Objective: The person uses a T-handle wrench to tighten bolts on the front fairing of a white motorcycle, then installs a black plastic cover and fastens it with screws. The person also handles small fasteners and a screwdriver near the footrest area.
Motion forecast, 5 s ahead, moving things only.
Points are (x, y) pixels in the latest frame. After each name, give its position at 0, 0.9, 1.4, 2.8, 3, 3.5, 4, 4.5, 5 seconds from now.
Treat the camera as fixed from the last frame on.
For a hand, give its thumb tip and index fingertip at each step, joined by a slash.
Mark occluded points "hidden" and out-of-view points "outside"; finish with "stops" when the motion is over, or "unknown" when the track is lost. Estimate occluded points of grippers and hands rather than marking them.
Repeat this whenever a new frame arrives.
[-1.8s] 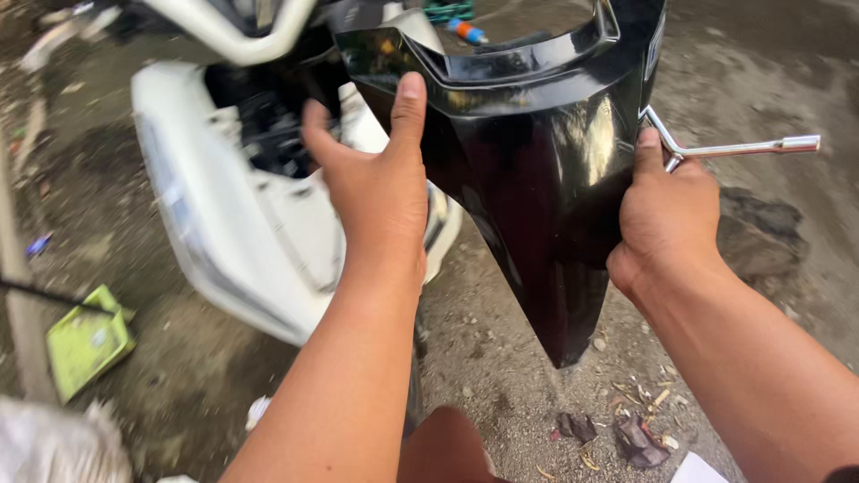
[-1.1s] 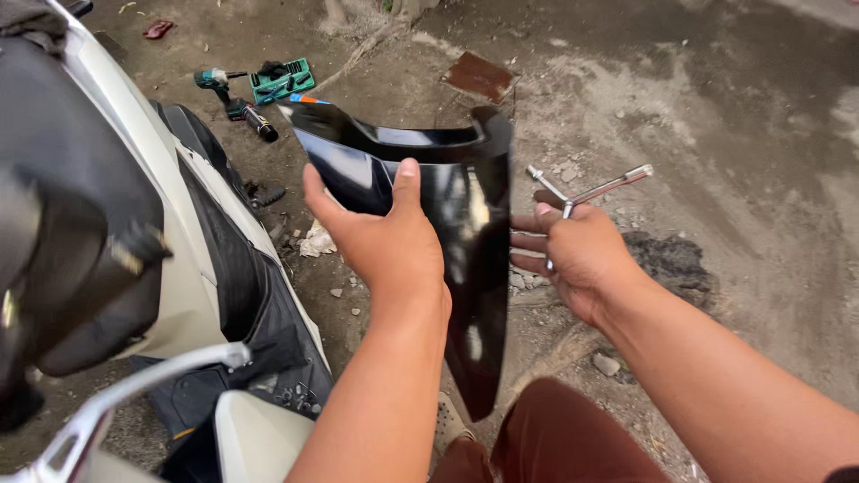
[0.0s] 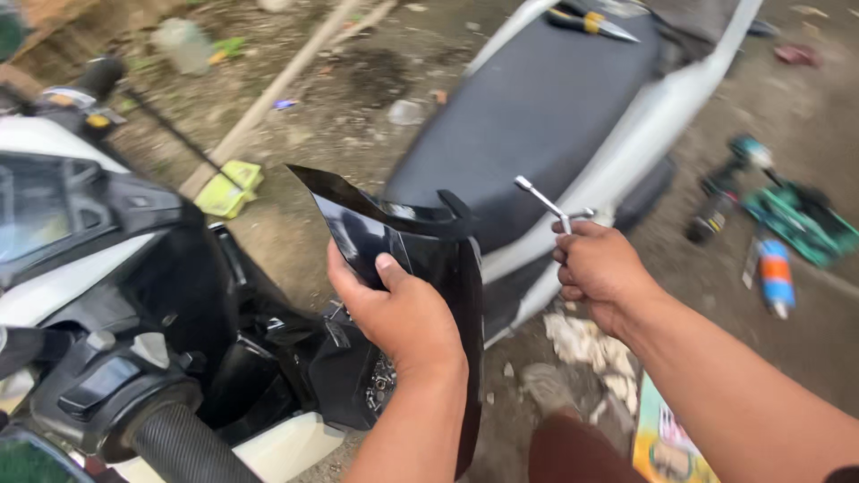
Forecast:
glossy black plastic cover: (429, 275) (417, 252) (430, 276) outside outside outside outside (36, 447) (29, 394)
chrome Y-shaped socket wrench: (564, 217) (493, 112) (493, 112) hidden hidden hidden hidden hidden hidden
left hand: (382, 259)/(338, 234) (337, 249)/(307, 241) (346, 270)/(311, 253) outside outside outside outside outside/(8, 340) (25, 376)/(42, 300)
right hand: (557, 239)/(545, 229) (493, 178)/(480, 135) (488, 198)/(456, 240) outside outside outside outside outside/(167, 463) (18, 476)/(42, 458)

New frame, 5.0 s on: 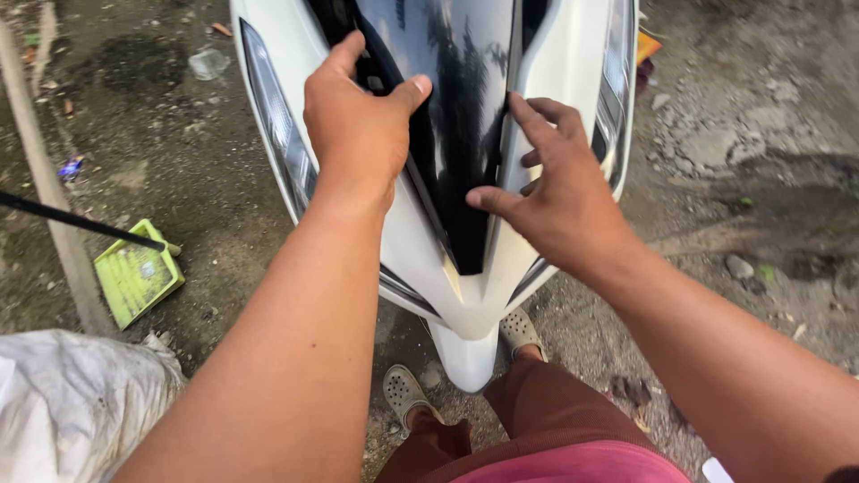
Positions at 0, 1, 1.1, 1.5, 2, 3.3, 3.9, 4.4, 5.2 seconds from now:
glossy black plastic cover: (450, 81) (444, 64) (441, 68) (447, 80) (439, 63) (446, 77) (448, 133) (454, 159) (439, 116)
left hand: (425, 84)/(360, 37) (407, 107)/(354, 67) (403, 115)/(352, 74) (429, 149)/(354, 67) (411, 136)/(347, 62) (458, 135)/outside (438, 63)/outside (451, 112)/outside (430, 114)/(350, 55)
right hand: (477, 206)/(518, 98) (422, 228)/(486, 96) (436, 229)/(491, 103) (422, 231)/(476, 78) (438, 244)/(473, 110) (433, 243)/(475, 115) (445, 117)/outside (465, 134)/outside (454, 94)/(519, 5)

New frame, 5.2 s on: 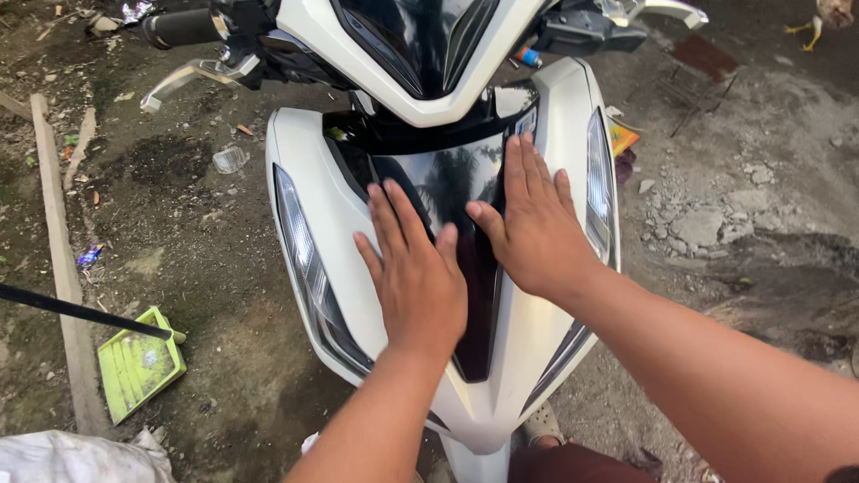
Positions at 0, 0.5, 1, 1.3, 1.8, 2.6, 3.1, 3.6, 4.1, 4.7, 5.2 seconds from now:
glossy black plastic cover: (454, 215) (446, 217) (369, 229) stops
left hand: (454, 226)/(388, 182) (489, 366)/(401, 225) (448, 371)/(408, 224) (451, 365)/(422, 228) (538, 240)/(458, 188) (678, 63)/(686, 61) outside outside outside outside (487, 28)/(487, 34)
right hand: (473, 207)/(522, 139) (460, 274)/(509, 174) (539, 323)/(488, 248) (529, 321)/(484, 239) (538, 263)/(533, 200) (745, 17)/(717, 11) outside outside outside outside outside/(484, 9)

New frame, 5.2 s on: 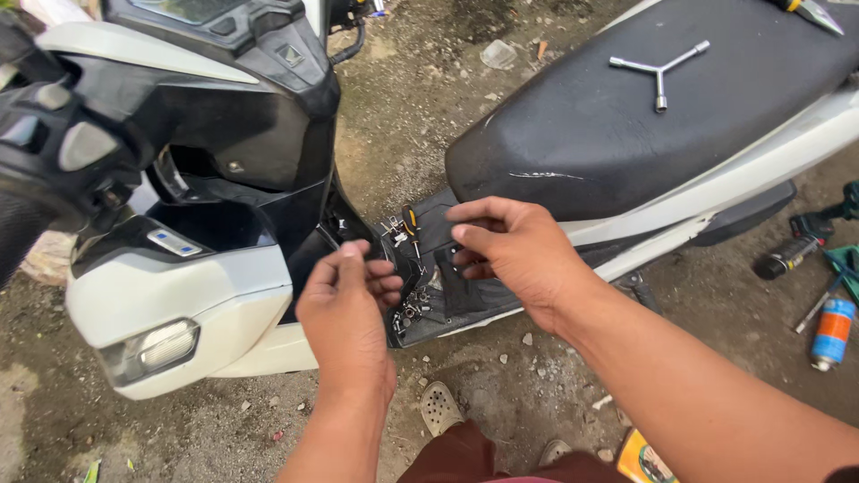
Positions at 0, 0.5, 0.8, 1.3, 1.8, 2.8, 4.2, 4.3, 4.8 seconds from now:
left hand: (350, 248)/(369, 249) (484, 262)/(493, 265) (522, 243)/(531, 248) (568, 245)/(573, 246) (535, 263)/(541, 267) (426, 270)/(439, 294) (428, 304)/(435, 308) (423, 307)/(426, 309) (424, 302)/(409, 290)
right hand: (461, 231)/(451, 221) (524, 231)/(514, 231) (563, 229)/(549, 225) (624, 212)/(609, 222) (574, 235)/(566, 243) (474, 261)/(469, 279) (454, 288)/(453, 289) (442, 288)/(441, 287) (416, 279)/(414, 276)

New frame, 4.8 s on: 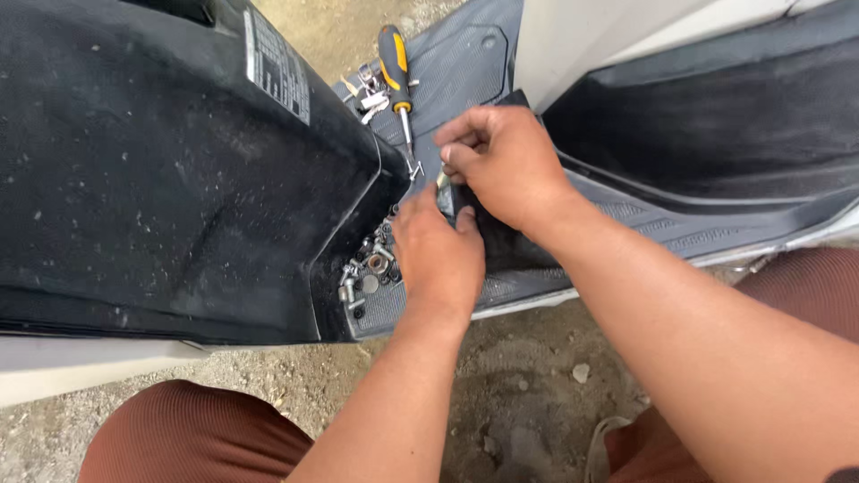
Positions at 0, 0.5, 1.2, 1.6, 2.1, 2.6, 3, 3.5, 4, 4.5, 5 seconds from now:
yellow and black screwdriver: (397, 81) (397, 81) (397, 81) (397, 81) (374, 78) (385, 73) stops
small silver screw: hidden hidden hidden hidden hidden (417, 104) (446, 137) (445, 138) (444, 138) (441, 140) (435, 146)
left hand: (465, 216)/(432, 189) (417, 179)/(406, 178) (436, 186)/(425, 169) (448, 186)/(431, 163) (438, 187)/(428, 163) (411, 174)/(400, 164) (405, 191)/(408, 186) (395, 179)/(398, 184) (402, 183)/(404, 179) (417, 157)/(420, 159) (425, 151)/(430, 163)
right hand: (448, 154)/(442, 147) (435, 177)/(428, 160) (394, 140)/(385, 131) (362, 136)/(352, 141) (390, 151)/(387, 153) (419, 107)/(420, 104) (450, 145)/(451, 135) (451, 144)/(452, 135) (451, 145)/(452, 136) (450, 148)/(445, 136) (447, 152)/(440, 140)

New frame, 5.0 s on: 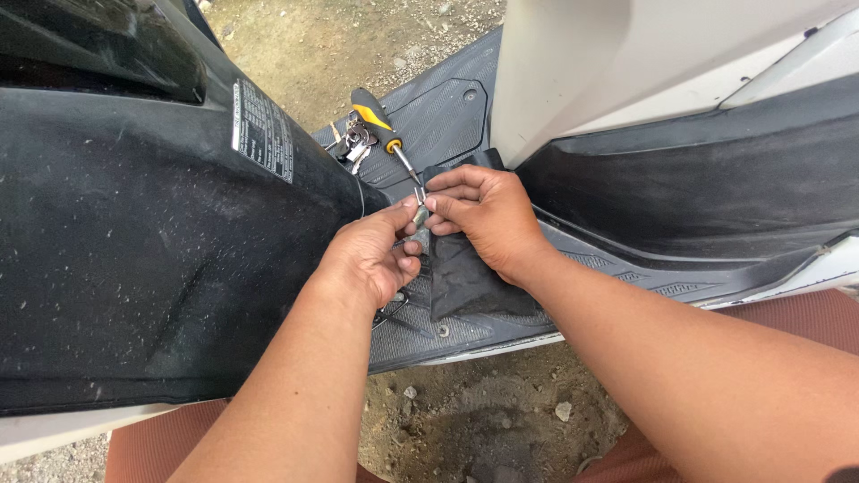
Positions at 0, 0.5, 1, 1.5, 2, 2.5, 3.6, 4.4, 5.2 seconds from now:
long thin screwdriver: hidden hidden hidden hidden hidden (425, 79) (485, 214) (491, 225) (483, 206)
small silver screw: (417, 196) (393, 225) (402, 213) hidden hidden hidden (405, 211) (414, 207) (399, 177)
left hand: (414, 197)/(419, 208) (391, 231)/(383, 226) (404, 217)/(399, 211) (415, 210)/(413, 203) (415, 207)/(412, 200) (408, 220)/(400, 205) (390, 212)/(409, 197) (405, 209)/(421, 196) (391, 178)/(410, 169)
right hand: (433, 201)/(428, 188) (419, 202)/(420, 188) (413, 212)/(408, 205) (413, 93)/(405, 83) (415, 84)/(420, 90) (431, 54)/(434, 53) (489, 227)/(485, 206) (516, 243)/(508, 218) (500, 223)/(502, 207)

